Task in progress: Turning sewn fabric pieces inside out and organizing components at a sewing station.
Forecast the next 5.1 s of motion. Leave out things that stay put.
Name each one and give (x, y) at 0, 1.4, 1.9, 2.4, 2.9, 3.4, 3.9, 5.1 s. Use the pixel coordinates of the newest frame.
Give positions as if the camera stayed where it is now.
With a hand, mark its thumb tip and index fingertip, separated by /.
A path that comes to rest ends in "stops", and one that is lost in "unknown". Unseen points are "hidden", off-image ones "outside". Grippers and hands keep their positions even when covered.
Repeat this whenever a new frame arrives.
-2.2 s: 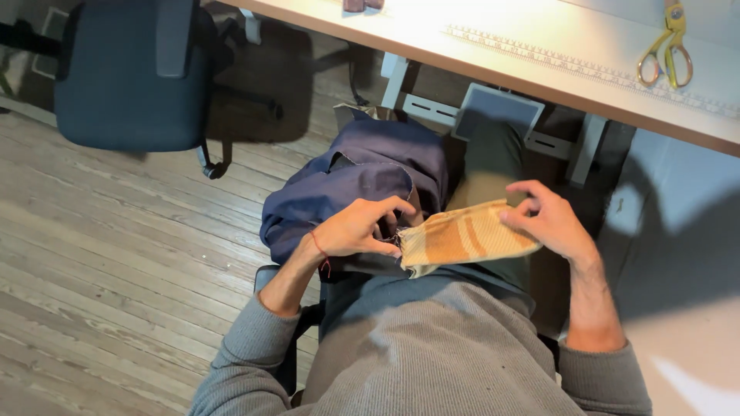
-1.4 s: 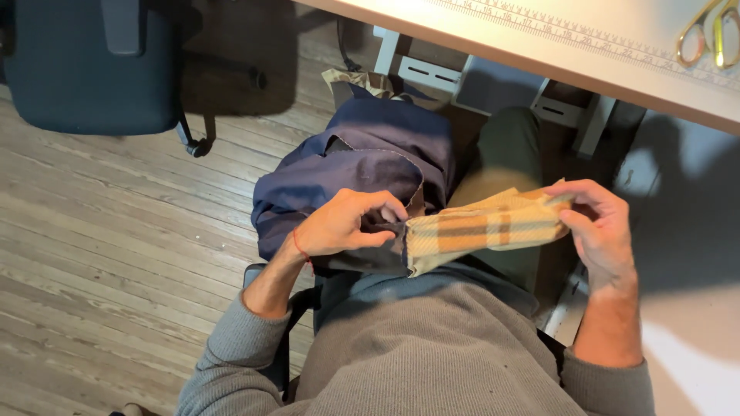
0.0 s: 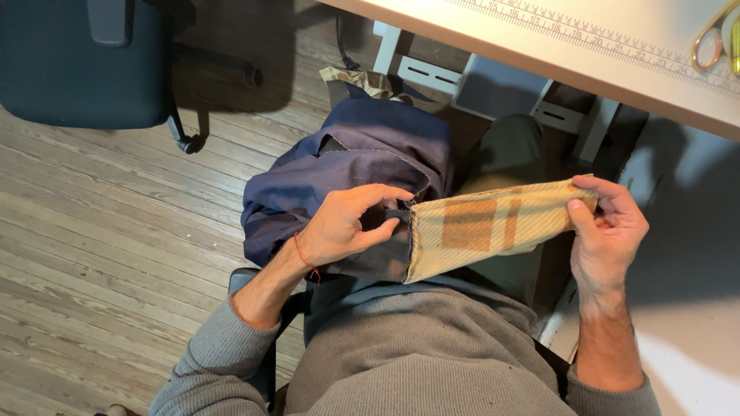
navy garment with yellow plaid lining: (382, 173) (382, 179) (384, 178) (380, 176) (380, 175) (380, 175) (377, 176) (367, 197)
left hand: (395, 225)/(408, 196) (408, 229)/(408, 214) (403, 222)/(403, 209) (397, 217)/(396, 206) (398, 219)/(395, 208) (398, 220)/(396, 210) (400, 224)/(397, 214) (440, 284)/(439, 280)
right hand: (573, 202)/(582, 182) (607, 205)/(603, 198) (577, 205)/(587, 186) (577, 206)/(586, 187) (571, 207)/(584, 181) (584, 208)/(585, 184) (551, 213)/(554, 194) (463, 278)/(456, 250)

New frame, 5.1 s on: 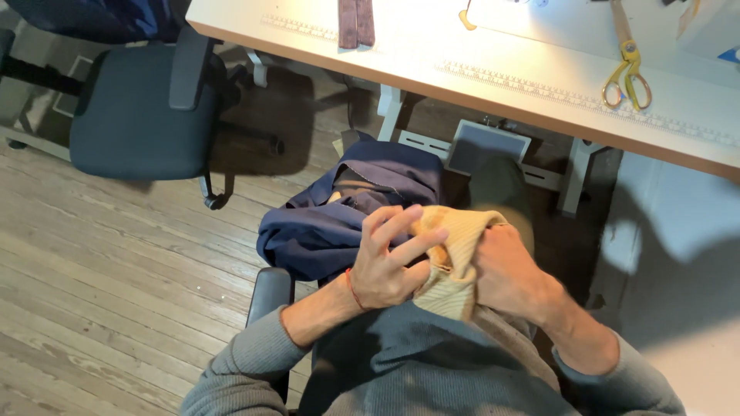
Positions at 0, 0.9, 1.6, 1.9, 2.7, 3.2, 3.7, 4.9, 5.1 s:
navy garment with yellow plaid lining: (370, 199) (378, 209) (399, 170) (412, 201) (402, 217) (402, 217) (390, 216) (399, 225) (399, 224)
left hand: (430, 264)/(427, 255) (357, 166)/(343, 153) (372, 149)/(316, 90) (417, 150)/(412, 110) (499, 265)/(484, 264) (512, 269)/(512, 258) (517, 264)/(513, 244) (495, 262)/(496, 245) (501, 266)/(503, 244)
right hand: (452, 277)/(445, 251) (420, 225)/(443, 232) (428, 214)/(435, 212) (535, 288)/(518, 268) (553, 257)/(526, 248) (550, 256)/(519, 243) (537, 254)/(524, 249) (726, 263)/(726, 270) (735, 273)/(734, 286)

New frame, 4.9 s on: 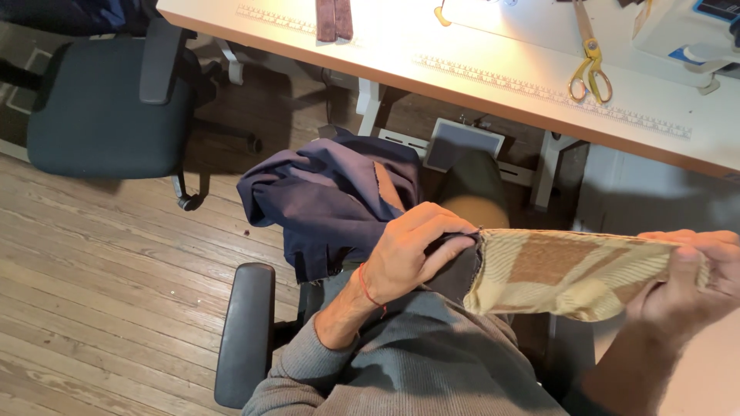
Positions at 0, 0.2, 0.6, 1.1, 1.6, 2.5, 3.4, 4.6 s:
navy garment with yellow plaid lining: (376, 214) (376, 214) (376, 214) (371, 212) (365, 208) stops
left hand: (467, 245)/(468, 227) (473, 249)/(474, 227) (475, 251)/(472, 235) (463, 245)/(457, 230) (451, 218)/(449, 206) (442, 204)/(439, 193) (446, 216)/(444, 206) (461, 278)/(464, 268)
right hand: (680, 244)/(680, 251) (689, 255)/(689, 267) (688, 259)/(687, 272) (672, 239)/(667, 243) (648, 228)/(648, 232) (632, 222)/(628, 218) (609, 209)/(636, 212) (631, 304)/(635, 306)

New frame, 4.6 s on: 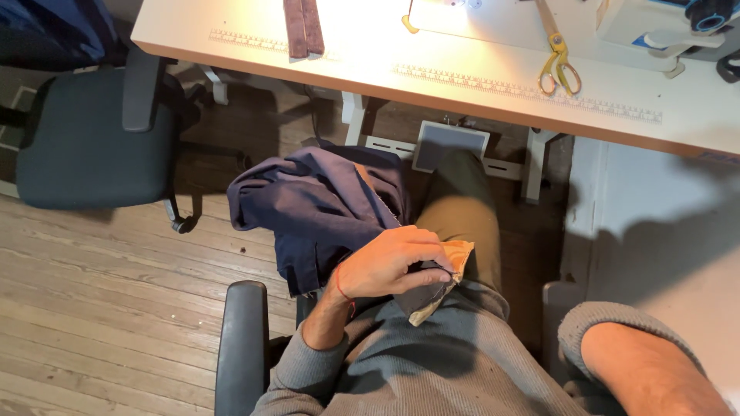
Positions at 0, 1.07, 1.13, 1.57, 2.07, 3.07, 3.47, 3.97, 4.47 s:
navy garment with yellow plaid lining: (341, 220) (336, 219) (335, 219) (308, 219) (346, 228) (345, 198) (355, 225) (359, 225) (382, 256)
left hand: (444, 284)/(446, 273) (443, 277)/(446, 267) (442, 269)/(444, 259) (410, 214)/(409, 206) (384, 146)/(386, 135) (486, 163)/(490, 148) (463, 277)/(461, 272) (539, 236)/(554, 186) (495, 205)/(500, 184)

